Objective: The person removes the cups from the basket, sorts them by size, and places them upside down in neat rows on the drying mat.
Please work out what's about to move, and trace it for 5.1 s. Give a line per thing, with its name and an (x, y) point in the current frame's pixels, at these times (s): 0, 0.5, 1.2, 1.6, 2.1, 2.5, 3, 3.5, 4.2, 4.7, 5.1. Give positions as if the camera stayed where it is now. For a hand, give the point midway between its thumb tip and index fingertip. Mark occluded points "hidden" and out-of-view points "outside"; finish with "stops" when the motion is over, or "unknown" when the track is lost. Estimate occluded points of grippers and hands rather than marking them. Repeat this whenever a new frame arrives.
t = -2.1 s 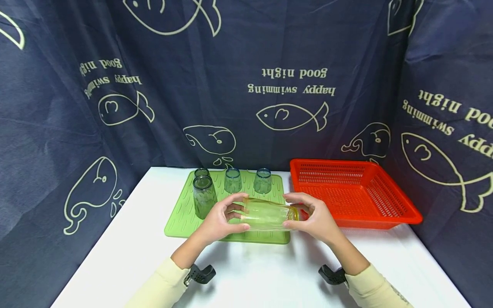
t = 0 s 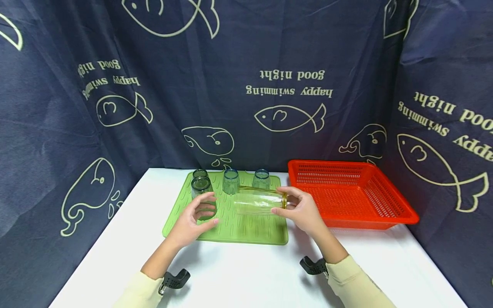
left hand: (216, 208) (191, 212) (179, 215) stops
right hand: (274, 202) (272, 195) (269, 191) (268, 189) (266, 186) (266, 184) (262, 184) (258, 185) stops

